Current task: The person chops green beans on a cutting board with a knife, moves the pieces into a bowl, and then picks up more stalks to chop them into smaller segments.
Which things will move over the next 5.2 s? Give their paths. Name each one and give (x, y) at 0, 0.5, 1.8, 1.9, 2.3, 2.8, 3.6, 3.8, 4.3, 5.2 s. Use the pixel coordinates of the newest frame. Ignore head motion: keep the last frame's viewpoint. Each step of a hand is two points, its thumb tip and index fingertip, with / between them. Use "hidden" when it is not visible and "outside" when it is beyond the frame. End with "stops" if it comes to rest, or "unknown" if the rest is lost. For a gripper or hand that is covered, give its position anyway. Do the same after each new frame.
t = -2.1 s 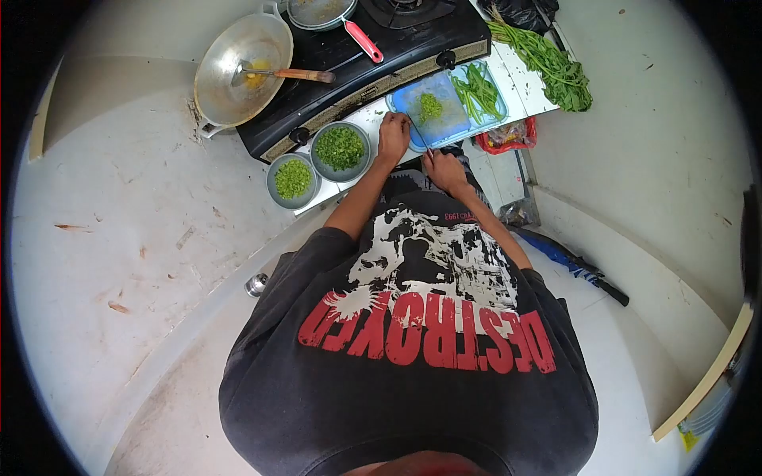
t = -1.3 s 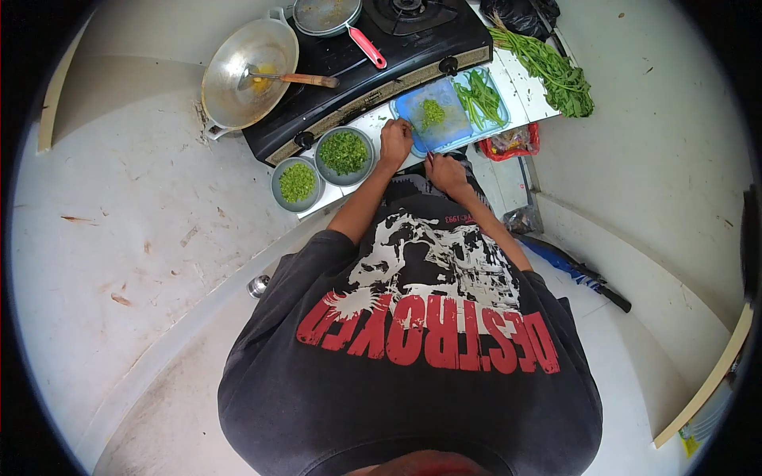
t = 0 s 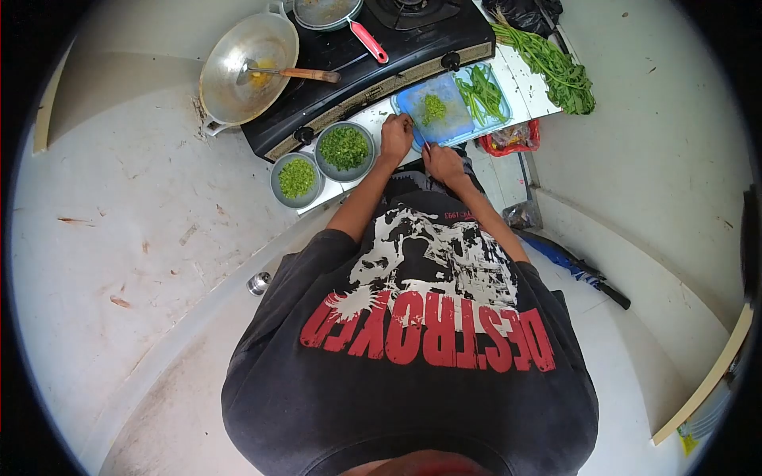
right hand: (424, 148)/(434, 153) (427, 154)/(438, 159) (431, 161)/(443, 165) stops

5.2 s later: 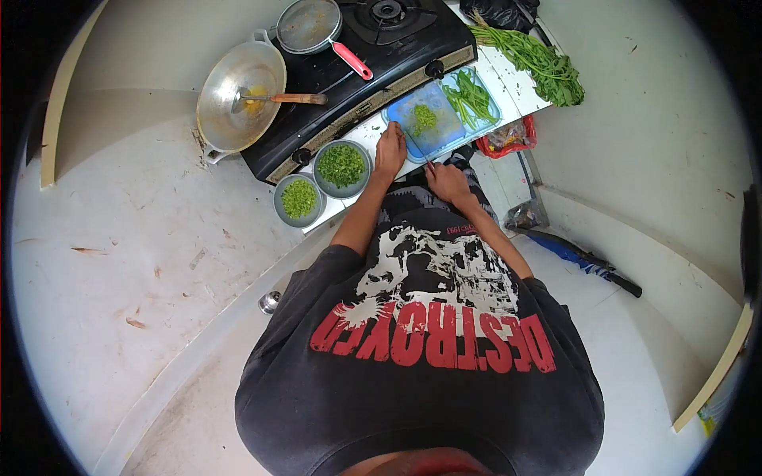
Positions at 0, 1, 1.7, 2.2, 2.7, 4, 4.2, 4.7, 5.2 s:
kitchen knife with red handle: (423, 155) (423, 150) (428, 148) (420, 151) (429, 123) (527, 145) (534, 140) (546, 128) (525, 103)
green vegetable stalk: hidden hidden hidden hidden hidden hidden (452, 94) (453, 94) (479, 112)
left hand: (401, 138)/(400, 129) (402, 135)/(399, 127) (393, 138)/(395, 130) (386, 135)/(388, 128) (419, 146)/(432, 126) (462, 125)/(469, 119) (463, 121)/(464, 116) (460, 111)/(455, 104) (484, 121)/(476, 111)
right hand: (426, 168)/(437, 174) (427, 164)/(439, 169) (433, 161)/(445, 163) (427, 163)/(439, 164) (439, 143)/(451, 138) (523, 159)/(516, 170) (531, 153)/(523, 164) (544, 141)/(537, 154) (518, 110)/(513, 116)

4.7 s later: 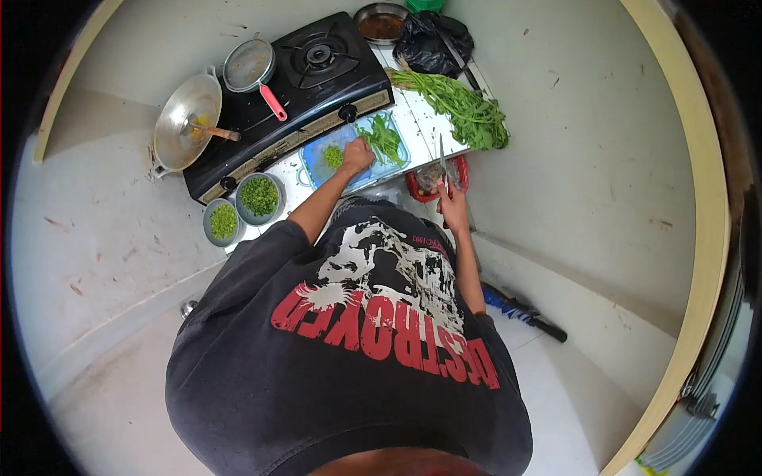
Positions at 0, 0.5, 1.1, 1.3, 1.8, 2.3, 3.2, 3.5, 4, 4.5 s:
kitchen knife with red handle: (444, 169) (415, 144) (355, 144) (341, 145) (324, 178) (341, 170) (343, 177) (343, 178) (327, 175) (333, 178)
green vegetable stalk: (364, 137) (369, 153) (348, 180) (337, 188) (298, 221) (301, 204) (319, 177) stops
left hand: (369, 153)/(365, 147) (371, 162)/(368, 153) (348, 181)/(350, 175) (336, 183)/(340, 178) (299, 217)/(303, 214) (306, 205)/(304, 201) (322, 181)/(317, 174) stops
right hand: (439, 182)/(435, 195) (405, 151)/(404, 157) (350, 166)/(351, 163) (337, 171)/(339, 166) (331, 194)/(340, 196) (350, 179)/(360, 173) (352, 184)/(364, 180) (352, 187)/(364, 183) (339, 184)/(351, 181) (343, 188)/(356, 184)

